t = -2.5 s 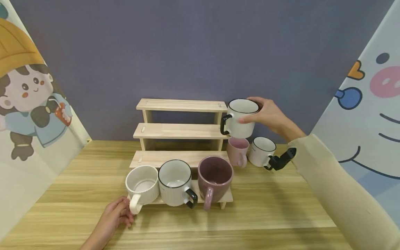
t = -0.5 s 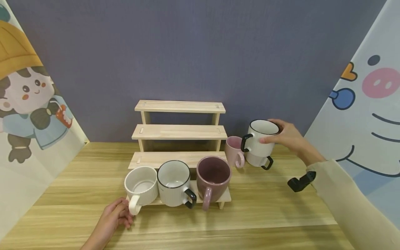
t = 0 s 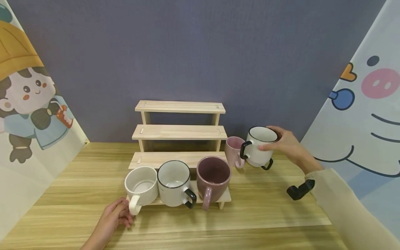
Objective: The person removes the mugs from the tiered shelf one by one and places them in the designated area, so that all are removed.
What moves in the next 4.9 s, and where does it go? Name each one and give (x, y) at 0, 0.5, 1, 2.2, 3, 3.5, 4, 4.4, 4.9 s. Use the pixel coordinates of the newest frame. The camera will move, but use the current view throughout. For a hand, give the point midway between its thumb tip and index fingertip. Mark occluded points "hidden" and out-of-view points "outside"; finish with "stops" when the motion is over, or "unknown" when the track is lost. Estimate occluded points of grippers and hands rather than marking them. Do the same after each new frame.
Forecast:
white mug with black rim and handle: (260, 146) (259, 151) (262, 157) (267, 168) (272, 176) (275, 175) stops
right hand: (265, 137) (264, 144) (267, 151) (272, 163) (278, 171) (281, 171) (283, 169) (284, 171) (284, 167)

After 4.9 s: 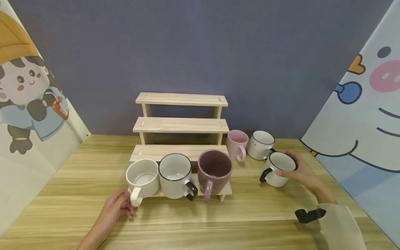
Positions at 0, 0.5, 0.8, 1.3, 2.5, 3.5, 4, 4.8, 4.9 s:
right hand: (286, 162) (282, 155) (276, 153) (264, 154) (238, 161) (225, 168) (220, 169) stops

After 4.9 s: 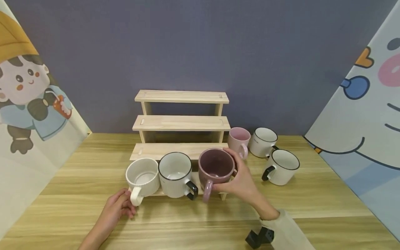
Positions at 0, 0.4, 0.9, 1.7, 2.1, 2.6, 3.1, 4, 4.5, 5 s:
large dark purple mug: (216, 171) (220, 169) (229, 167) (247, 163) (250, 161) (249, 161) (248, 162) (249, 163) stops
right hand: (219, 168) (224, 166) (233, 164) (252, 159) (256, 157) (254, 158) (252, 159) (253, 161) stops

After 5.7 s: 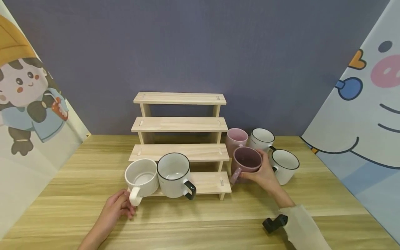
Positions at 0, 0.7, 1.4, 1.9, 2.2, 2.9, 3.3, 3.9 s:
right hand: (251, 162) (253, 162) (251, 157) (240, 158) (232, 158) (214, 159) (207, 159) (192, 164)

